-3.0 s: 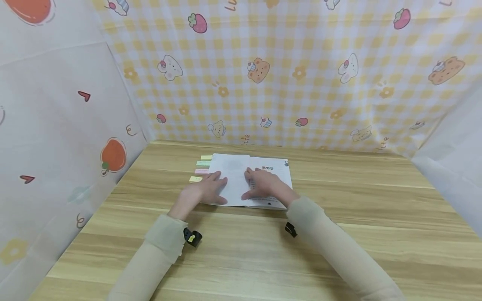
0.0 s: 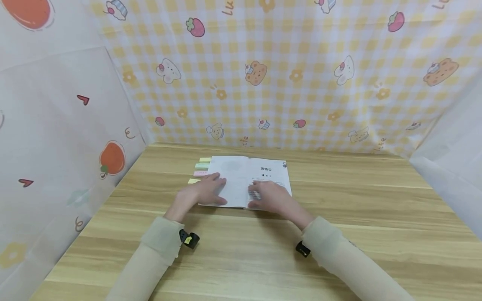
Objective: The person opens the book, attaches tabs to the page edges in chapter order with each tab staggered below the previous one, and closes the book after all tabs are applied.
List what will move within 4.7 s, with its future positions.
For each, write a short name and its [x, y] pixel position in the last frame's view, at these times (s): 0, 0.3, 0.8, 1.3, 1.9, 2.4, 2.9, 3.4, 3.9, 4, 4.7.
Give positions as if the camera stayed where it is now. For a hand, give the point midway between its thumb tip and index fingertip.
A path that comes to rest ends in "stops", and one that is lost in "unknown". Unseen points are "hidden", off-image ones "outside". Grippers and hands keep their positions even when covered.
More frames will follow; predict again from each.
right hand: [246, 201] [249, 197] [257, 197] [266, 197] [272, 197] stops

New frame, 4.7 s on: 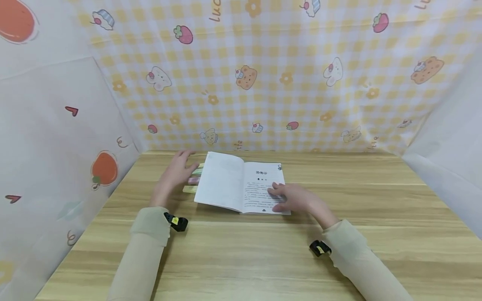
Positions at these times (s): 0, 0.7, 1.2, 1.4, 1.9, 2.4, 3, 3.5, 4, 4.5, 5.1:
yellow sticky tab pad: [200, 165] [200, 165] [200, 165] [200, 165] [200, 165] [201, 165] [201, 166] [200, 165] [199, 163] [198, 160] [198, 154]
left hand: [193, 157] [190, 158] [189, 157] [190, 157] [194, 161] [195, 164] [194, 167] [194, 168] [191, 167] [191, 165] [188, 160]

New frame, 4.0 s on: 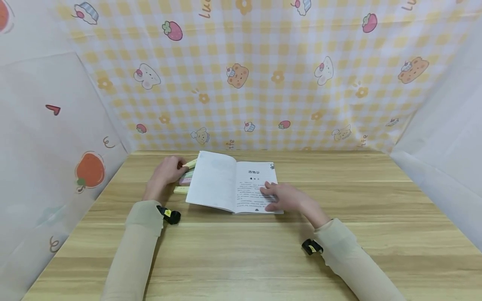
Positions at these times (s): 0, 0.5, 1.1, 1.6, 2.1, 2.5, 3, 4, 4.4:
yellow sticky tab pad: [191, 163] [190, 160] [189, 154] [188, 148] [191, 145] [195, 143] [202, 144] [223, 153] [232, 157]
left hand: [182, 168] [182, 166] [179, 160] [176, 154] [179, 152] [182, 150] [190, 150] [211, 158] [220, 163]

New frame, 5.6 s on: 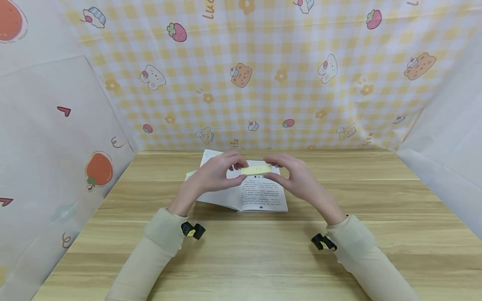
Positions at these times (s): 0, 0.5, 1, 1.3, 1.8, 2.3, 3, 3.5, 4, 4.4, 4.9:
yellow sticky tab pad: [255, 170] [257, 171] [257, 171] [257, 171] [256, 172] [253, 167] [256, 161] [260, 158] [270, 159] [280, 159] [287, 159]
single yellow sticky tab: hidden hidden hidden hidden [258, 171] [262, 165] [275, 154] [286, 147] [296, 144] [304, 141] [307, 140]
left hand: [243, 173] [244, 175] [244, 175] [244, 176] [243, 176] [241, 170] [245, 164] [247, 163] [258, 163] [269, 163] [277, 163]
right hand: [262, 169] [261, 172] [261, 172] [260, 172] [260, 173] [265, 167] [280, 155] [291, 149] [301, 145] [309, 142] [313, 142]

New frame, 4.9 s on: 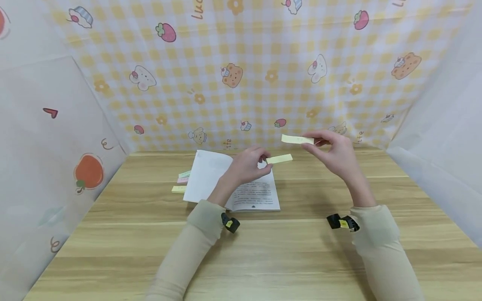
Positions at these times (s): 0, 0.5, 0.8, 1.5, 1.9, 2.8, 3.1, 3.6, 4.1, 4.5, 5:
yellow sticky tab pad: [279, 159] [287, 157] [290, 157] [300, 158] [302, 161] [301, 167] stops
single yellow sticky tab: [297, 140] [298, 139] [305, 138] [312, 140] [314, 138] [315, 139] [313, 139] [313, 140] [312, 141] [309, 143] [307, 144]
left hand: [268, 163] [275, 162] [278, 161] [289, 163] [292, 166] [290, 174] [290, 173] [292, 169] [290, 163] [281, 162] [271, 161]
right hand: [303, 141] [304, 141] [310, 140] [316, 141] [319, 140] [319, 141] [318, 142] [317, 142] [316, 143] [313, 145] [311, 146]

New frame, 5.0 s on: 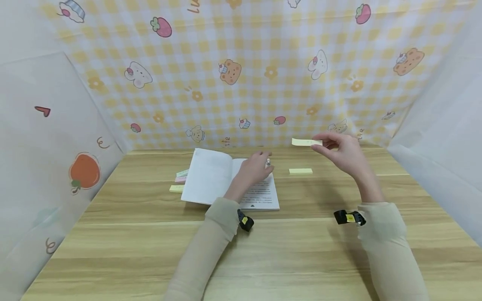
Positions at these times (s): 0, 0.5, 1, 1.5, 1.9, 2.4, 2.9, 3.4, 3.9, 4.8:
single yellow sticky tab: [307, 142] [300, 146] [293, 150] [287, 153] [280, 157] [277, 159] stops
left hand: [270, 160] [267, 160] [264, 161] [263, 162] [263, 163] [265, 164] [265, 165] [264, 168] stops
right hand: [311, 144] [304, 147] [296, 151] [290, 154] [284, 157] [280, 159] [280, 162] stops

